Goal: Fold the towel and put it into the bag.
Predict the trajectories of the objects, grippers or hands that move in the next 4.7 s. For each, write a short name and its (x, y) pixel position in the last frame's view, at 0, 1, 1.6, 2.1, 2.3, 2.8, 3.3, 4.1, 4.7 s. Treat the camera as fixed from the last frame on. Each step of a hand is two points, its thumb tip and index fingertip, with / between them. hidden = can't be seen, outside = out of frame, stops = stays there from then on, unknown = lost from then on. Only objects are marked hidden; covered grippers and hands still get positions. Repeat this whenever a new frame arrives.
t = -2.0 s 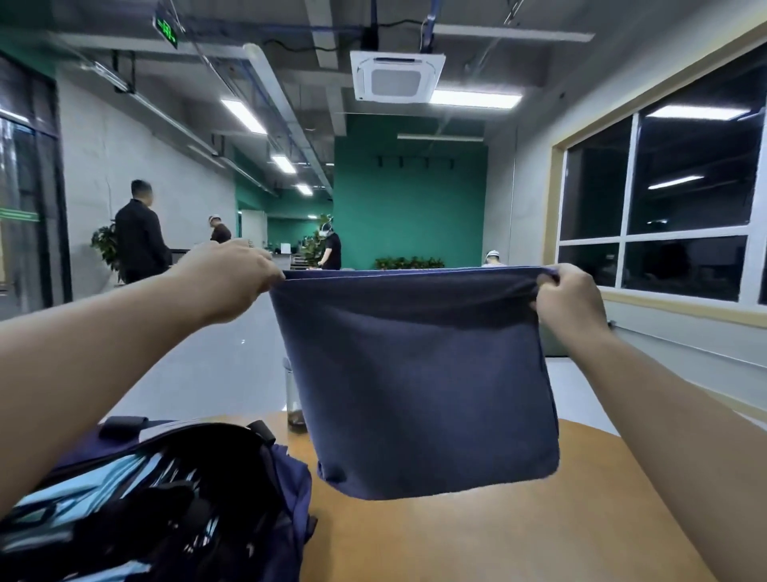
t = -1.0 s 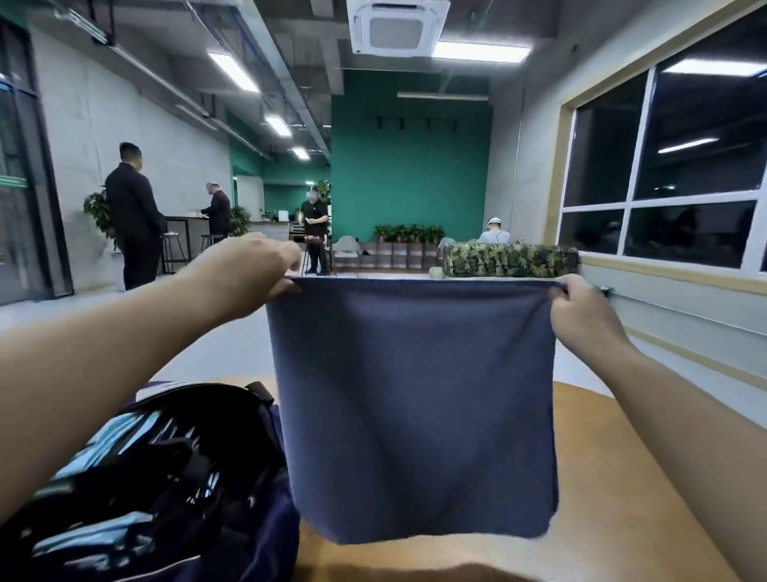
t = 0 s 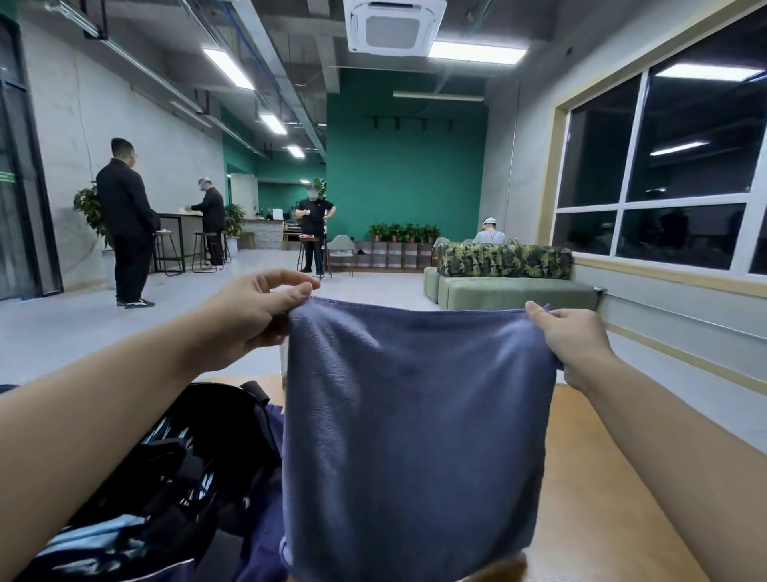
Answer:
blue towel: (417, 438) (397, 460) (402, 365) (423, 443) (416, 511) (402, 553) (394, 551) (397, 557) (400, 563)
left hand: (317, 290)/(324, 293) (406, 316)/(387, 313) (363, 289)/(360, 280) (368, 280)/(377, 263) (360, 354)/(365, 327) (354, 434)/(353, 400) outside outside outside
right hand: (522, 299)/(534, 323) (401, 308)/(391, 340) (481, 270)/(468, 274) (471, 287)/(469, 309) (453, 359)/(451, 378) (434, 427)/(428, 419) (466, 575)/(455, 581) outside outside

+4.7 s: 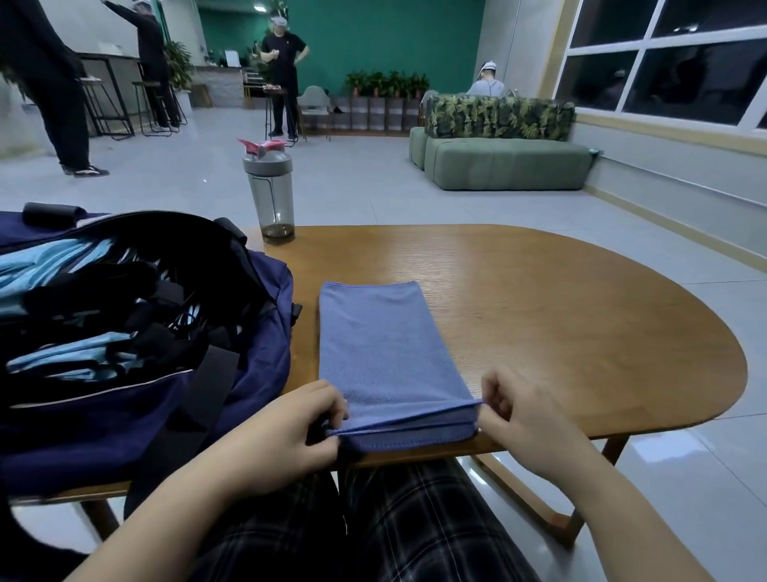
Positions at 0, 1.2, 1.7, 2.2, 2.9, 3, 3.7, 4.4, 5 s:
blue towel: (389, 366) (385, 354) (389, 336) (398, 393) (387, 388) (388, 387) (393, 380) (347, 302) (222, 291)
navy duffel bag: (126, 354) (126, 354) (126, 354) (126, 354) (126, 354) (126, 354) (126, 354) (60, 341) (38, 337)
left hand: (338, 439)/(341, 429) (345, 371)/(343, 390) (347, 363)/(357, 355) (349, 348)/(356, 357) (338, 347)/(346, 329) (338, 350)/(339, 343) (341, 383)/(362, 378) (243, 382)/(217, 365) (221, 396)/(224, 372)
right hand: (476, 409)/(484, 409) (432, 423)/(419, 399) (449, 356)/(434, 349) (444, 345)/(433, 353) (405, 354)/(393, 315) (405, 355)/(394, 320) (435, 378)/(431, 355) (352, 309)/(359, 307) (239, 263)/(251, 258)

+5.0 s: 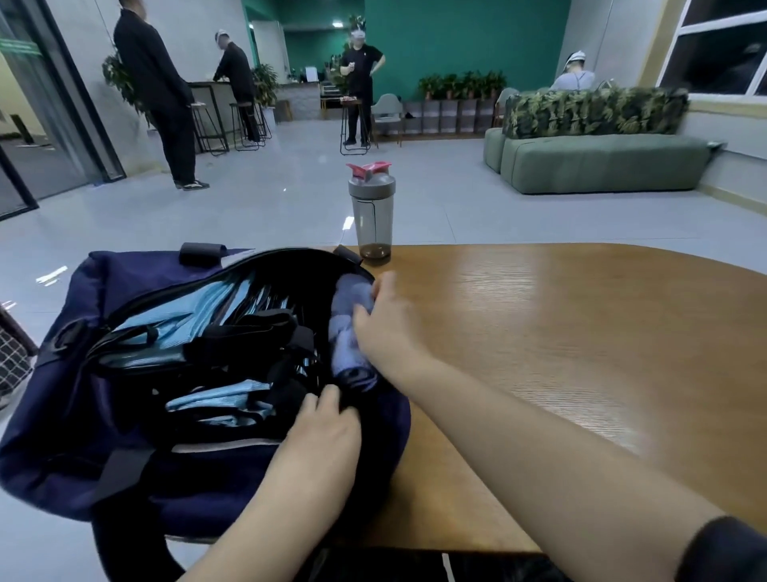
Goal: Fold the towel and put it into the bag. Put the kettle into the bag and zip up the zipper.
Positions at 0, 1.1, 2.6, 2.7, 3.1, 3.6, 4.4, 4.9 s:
blue towel: (350, 332) (346, 349) (337, 310) (337, 310) (337, 310) (337, 310) hidden hidden
navy duffel bag: (210, 394) (222, 390) (219, 400) (224, 403) (230, 408) (231, 399) (229, 376) (249, 331)
left hand: (347, 443)/(348, 416) (300, 448)/(290, 460) (357, 352)/(358, 347) (376, 343)/(367, 351) (320, 413)/(286, 405) (92, 416)/(116, 405) (129, 316)/(123, 323) (126, 235)/(77, 266)
right hand: (362, 300)/(372, 294) (353, 397)/(353, 363) (382, 382)/(360, 387) (381, 374)/(361, 372) (333, 387)/(327, 391) (289, 315)/(287, 318) (316, 348)/(306, 304) (404, 219)/(400, 235)

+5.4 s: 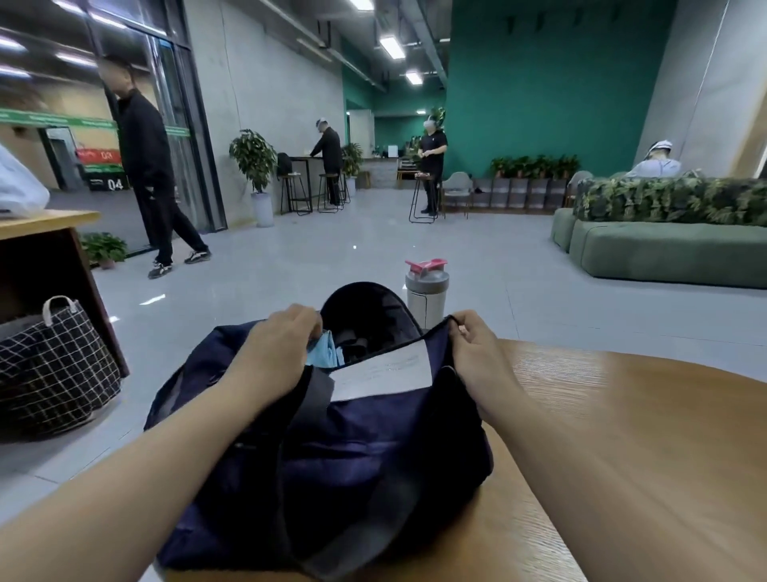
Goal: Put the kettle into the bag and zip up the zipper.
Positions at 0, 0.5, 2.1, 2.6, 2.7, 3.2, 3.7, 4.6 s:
navy duffel bag: (326, 432) (324, 421) (342, 378) (339, 395) (340, 389) (330, 400) (352, 387) (314, 413)
clear shaker bottle with gray and pink lid: (425, 300) (425, 300) (442, 315) (478, 341) (486, 349) (501, 363) (465, 410) (461, 405)
left hand: (300, 336)/(314, 333) (400, 364)/(411, 304) (406, 347)/(405, 354) (407, 377)/(415, 376) (398, 358)/(402, 357) (393, 365)/(430, 352) (422, 365)/(408, 368) (404, 385)/(401, 358)
right hand: (444, 323)/(433, 329) (412, 336)/(410, 341) (436, 316)/(442, 278) (486, 349)/(494, 304) (493, 355)/(504, 310) (540, 361)/(545, 323) (485, 388)/(511, 361) (467, 408)/(494, 379)

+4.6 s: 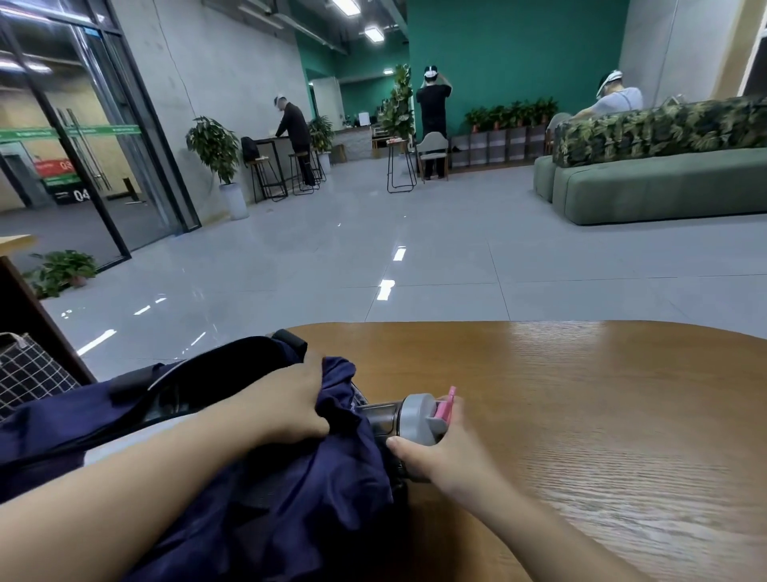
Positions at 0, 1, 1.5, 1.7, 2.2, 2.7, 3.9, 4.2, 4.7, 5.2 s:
navy duffel bag: (204, 474) (392, 423) (429, 414) (437, 409) (441, 407) (446, 411) (374, 433) (388, 467) (376, 485) (375, 476)
clear shaker bottle with gray and pink lid: (395, 426) (589, 432) (555, 425) (542, 428) (543, 437) hidden hidden hidden hidden hidden
left hand: (322, 415)/(319, 381) (517, 368)/(548, 350) (512, 367)/(549, 357) (519, 371)/(549, 361) (516, 374)/(539, 361) (545, 376)/(569, 364) (477, 407)/(503, 339) (382, 368)/(400, 344) (228, 418)/(238, 435) (237, 407)/(237, 417)
right hand: (386, 443)/(435, 388) (567, 411)/(610, 415) (561, 432)/(542, 439) (539, 435)/(535, 419) (534, 467)/(536, 423) (518, 498)/(506, 488) (539, 346)/(539, 329) (460, 390)/(484, 316) (341, 429)/(362, 324) (317, 400)/(269, 364)

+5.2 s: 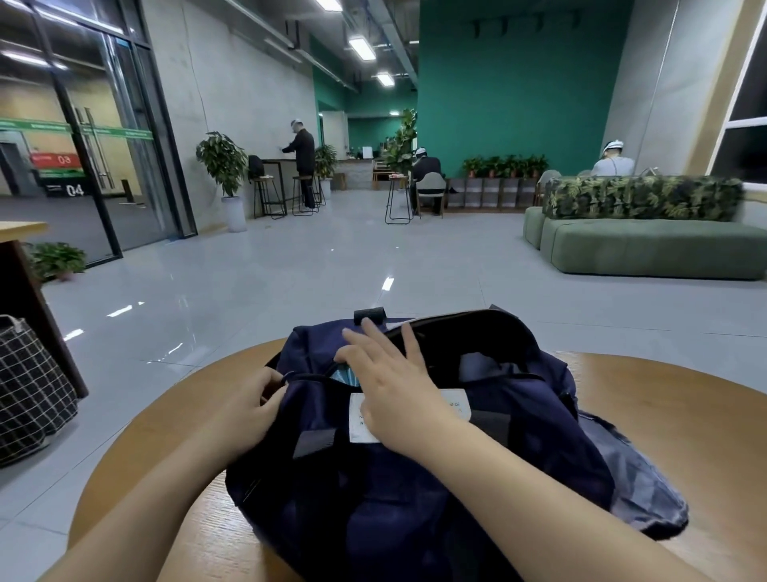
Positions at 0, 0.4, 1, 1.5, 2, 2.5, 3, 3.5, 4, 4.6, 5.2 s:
navy duffel bag: (413, 450) (432, 438) (429, 431) (422, 435) (429, 440) (390, 409) (356, 422) (355, 424) (340, 417) (336, 413) (312, 420)
left hand: (292, 385)/(291, 394) (258, 327)/(268, 341) (256, 342)/(235, 350) (343, 346)/(354, 312) (378, 354)/(370, 359) (336, 310)/(331, 309) (434, 344)/(428, 342) (406, 463)/(402, 444) (400, 428)/(409, 432) (370, 446)/(384, 413) (441, 457)/(451, 420)
right hand: (372, 380)/(334, 347) (289, 358)/(298, 335) (288, 319)/(305, 330) (376, 324)/(391, 340) (403, 324)/(418, 334) (521, 374)/(523, 383) (408, 407)/(408, 416) (498, 491)/(516, 478) (445, 420)/(435, 421) (466, 449)/(462, 453) (447, 430)/(464, 453)

